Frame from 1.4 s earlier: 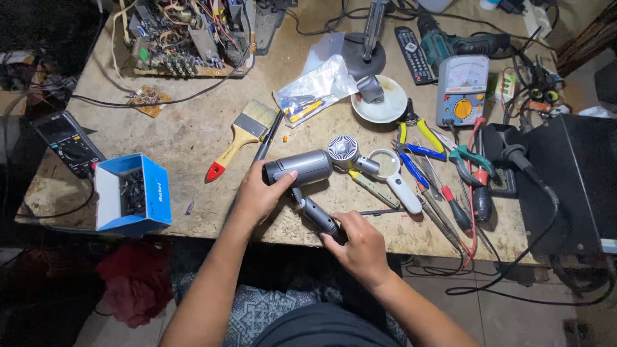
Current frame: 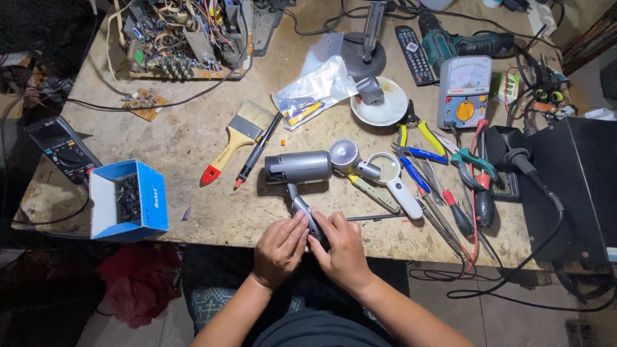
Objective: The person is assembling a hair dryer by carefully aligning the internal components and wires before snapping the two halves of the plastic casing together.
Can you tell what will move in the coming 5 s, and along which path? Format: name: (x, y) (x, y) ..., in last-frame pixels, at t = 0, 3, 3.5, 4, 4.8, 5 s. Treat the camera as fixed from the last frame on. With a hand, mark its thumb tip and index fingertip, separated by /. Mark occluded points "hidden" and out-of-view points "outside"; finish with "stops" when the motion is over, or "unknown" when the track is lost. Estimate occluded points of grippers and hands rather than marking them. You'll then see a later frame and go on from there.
grey hair dryer: (297, 181) (295, 165) stops
black power plug with cord: hidden hidden (469, 273) (508, 330) (532, 275) (535, 272)

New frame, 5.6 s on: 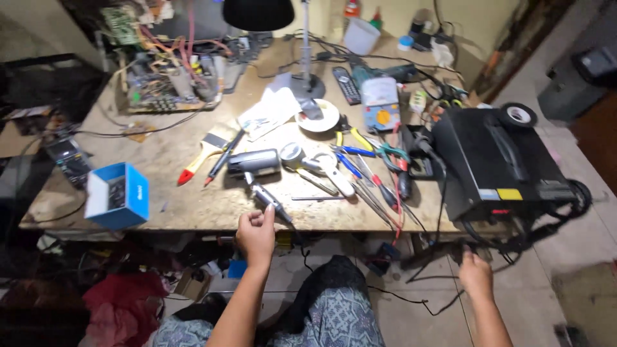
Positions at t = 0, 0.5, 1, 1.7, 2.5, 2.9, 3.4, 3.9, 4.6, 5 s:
grey hair dryer: (255, 173) (256, 174) (255, 174) (256, 179) (249, 162) (246, 179) (248, 181) (248, 180) (248, 188) (246, 189)
left hand: (271, 209)/(261, 217) (274, 197)/(252, 204) (263, 184)/(248, 165) (264, 177)/(254, 155) (252, 162)/(235, 133) (258, 171)/(241, 147) (221, 207)/(252, 151) (228, 204)/(253, 149) (266, 177)/(247, 157) (274, 168)/(251, 162)
right hand: (468, 248)/(463, 263) (358, 238)/(364, 229) (265, 211)/(269, 194) (272, 212)/(271, 201) (269, 184)/(267, 201) (269, 186)/(270, 199) (269, 186)/(270, 199) (270, 187)/(270, 204) (271, 199)/(267, 217) (269, 202)/(266, 220)

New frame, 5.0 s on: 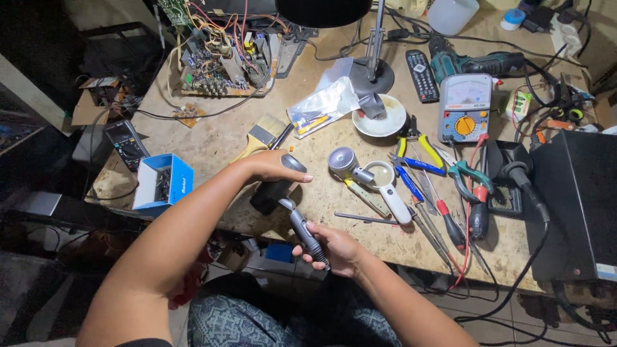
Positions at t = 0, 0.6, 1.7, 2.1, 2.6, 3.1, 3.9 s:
grey hair dryer: (283, 195) (280, 198) (274, 224) (270, 228) (265, 238) (267, 238) (264, 234)
left hand: (316, 185)/(292, 166) (306, 181)/(284, 165) (289, 235)/(285, 199) (286, 236)/(279, 200) (279, 253)/(277, 212) (283, 248)/(277, 210) (302, 222)/(268, 212)
right hand: (306, 220)/(300, 238) (305, 219)/(303, 237) (291, 254)/(294, 274) (287, 258)/(288, 277) (283, 264)/(286, 283) (283, 266)/(284, 287) (293, 251)/(285, 283)

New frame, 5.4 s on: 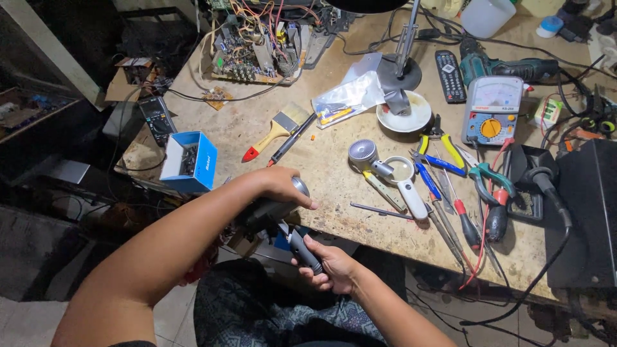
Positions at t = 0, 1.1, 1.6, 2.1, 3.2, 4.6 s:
grey hair dryer: (281, 218) (280, 216) (282, 220) (296, 222) stops
left hand: (317, 206)/(299, 173) (316, 207)/(298, 171) (314, 223)/(310, 195) (322, 221)/(325, 191) (334, 203)/(340, 192) (340, 203)/(345, 193)
right hand: (306, 235)/(293, 263) (307, 236)/(292, 264) (299, 244)/(281, 268) (303, 238)/(284, 258) (305, 236)/(288, 252) (307, 232)/(292, 254)

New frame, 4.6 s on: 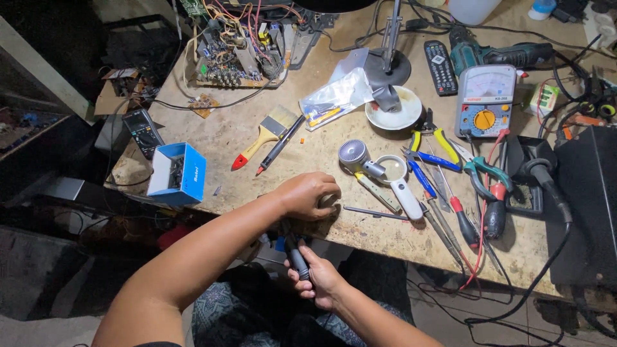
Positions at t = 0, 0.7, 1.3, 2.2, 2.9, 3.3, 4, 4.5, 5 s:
left hand: (333, 209)/(337, 198) (334, 209)/(337, 199) (336, 209)/(339, 198) (334, 213)/(347, 188) (334, 213)/(346, 189) stops

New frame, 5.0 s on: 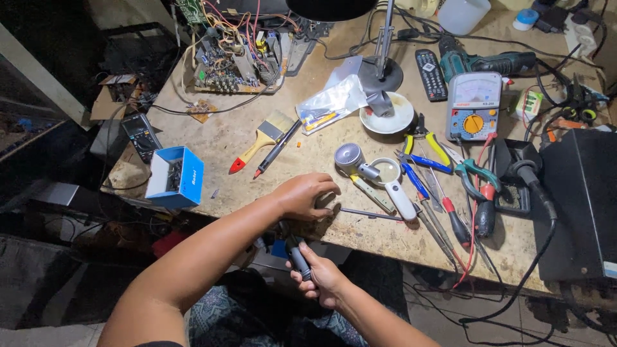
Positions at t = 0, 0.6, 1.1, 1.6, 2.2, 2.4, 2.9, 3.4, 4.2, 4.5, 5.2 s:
grey hair dryer: (292, 230) (291, 230) (292, 230) (291, 230) (291, 230) (291, 231) (292, 230) (293, 229) (296, 230) (286, 212) (287, 208)
left hand: (330, 213)/(338, 193) (330, 212)/(338, 193) (329, 211)/(339, 192) (333, 213)/(349, 181) (334, 213)/(349, 182) (335, 212)/(347, 186) (335, 212)/(344, 189) (335, 211)/(344, 188) (334, 211)/(340, 180) (290, 255)/(278, 258) (299, 245)/(290, 250)
right hand: (300, 241)/(287, 265) (300, 241)/(286, 264) (300, 243)/(286, 263) (299, 244)/(286, 263) (301, 243)/(286, 264) (301, 243)/(287, 264) (302, 242)/(287, 265) (302, 240)/(289, 264) (308, 236)/(292, 257) (305, 229)/(285, 256) (307, 234)/(297, 254)

